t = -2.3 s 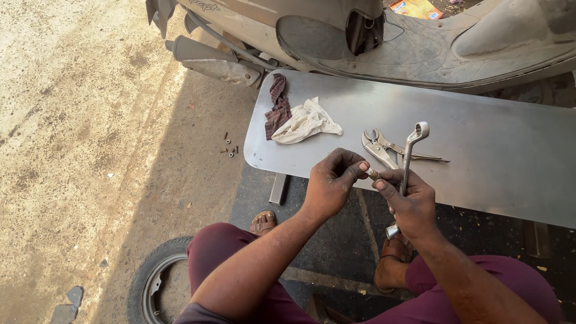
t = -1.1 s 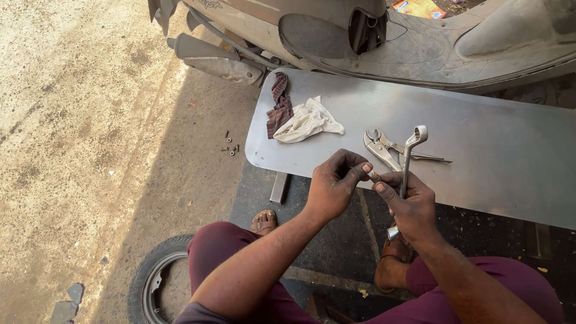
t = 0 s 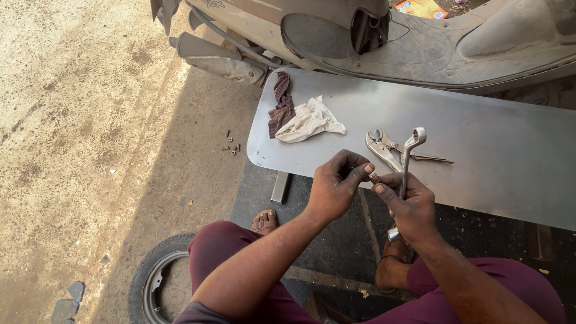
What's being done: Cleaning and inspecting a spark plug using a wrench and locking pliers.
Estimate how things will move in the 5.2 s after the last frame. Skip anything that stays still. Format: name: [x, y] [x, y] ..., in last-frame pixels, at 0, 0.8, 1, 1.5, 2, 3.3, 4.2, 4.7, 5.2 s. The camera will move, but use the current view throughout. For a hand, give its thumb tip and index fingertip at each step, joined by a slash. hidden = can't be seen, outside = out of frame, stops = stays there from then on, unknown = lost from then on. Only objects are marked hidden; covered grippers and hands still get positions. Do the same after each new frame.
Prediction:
spark plug: [373, 177] [376, 176] [377, 173] [381, 172] [382, 175] [372, 190] [367, 180] [370, 184] [364, 188]
steel ring wrench: [404, 181] [407, 181] [412, 181] [419, 181] [422, 182] [395, 193] [391, 218] [398, 209] [455, 204]
left hand: [370, 168]/[364, 168] [371, 168]/[365, 169] [369, 165]/[365, 168] [368, 166]/[365, 167] [371, 174]/[365, 170] [367, 196]/[361, 185] [363, 184]/[357, 174] [367, 191]/[355, 187] [378, 187]/[353, 201]
right hand: [379, 189]/[381, 184] [381, 188]/[383, 182] [386, 185]/[389, 178] [393, 184]/[393, 173] [395, 184]/[393, 175] [373, 199]/[380, 186] [385, 192]/[375, 219] [386, 192]/[378, 210] [488, 194]/[452, 206]

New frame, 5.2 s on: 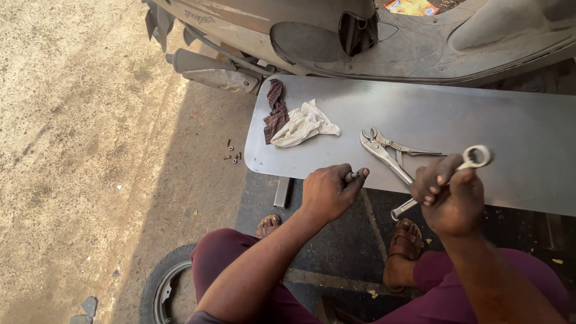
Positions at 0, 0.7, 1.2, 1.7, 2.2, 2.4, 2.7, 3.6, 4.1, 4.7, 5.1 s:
spark plug: [352, 176] [363, 201] [322, 160] [359, 185] hidden hidden hidden [295, 145] stops
steel ring wrench: [436, 185] [424, 156] [379, 143] [433, 133] [335, 159] [327, 145] [309, 154] stops
white and maroon checked rags: [293, 121] [293, 121] [293, 121] [293, 121] [293, 121] [293, 121] [293, 121] [287, 116] [316, 126] [323, 127] [395, 89]
left hand: [367, 173]/[344, 189] [367, 207]/[358, 202] [339, 147]/[321, 166] [377, 190]/[357, 195] [320, 137]/[334, 154] [315, 134]/[328, 140] [305, 129]/[322, 129] [195, 136]/[239, 111] [277, 126]/[321, 101] [283, 129]/[335, 102] [395, 181]/[387, 130]
right hand: [474, 169]/[440, 185] [493, 125]/[456, 140] [428, 132]/[411, 135] [472, 108]/[450, 116] [348, 142]/[354, 122] [353, 123]/[356, 113] [343, 128]/[333, 129] [268, 137]/[267, 115] [308, 122]/[300, 100] [309, 129]/[303, 116] [412, 55]/[400, 54]

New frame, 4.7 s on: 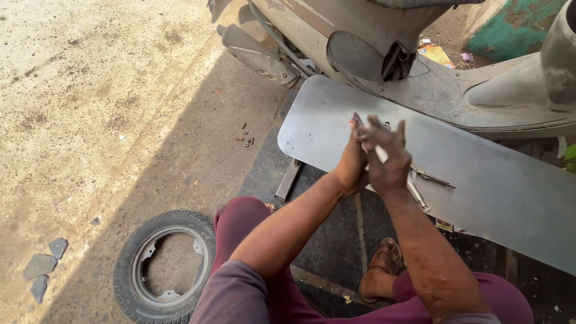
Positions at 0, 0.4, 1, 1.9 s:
white and maroon checked rags: [373, 144] [444, 141] [421, 172] [385, 163]
left hand: [353, 127]/[394, 129] [427, 207]/[442, 162] [422, 185]/[417, 172] [384, 141]/[390, 138]
right hand: [372, 136]/[374, 124] [468, 121]/[458, 117] [447, 154]/[411, 131] [415, 182]/[395, 154]

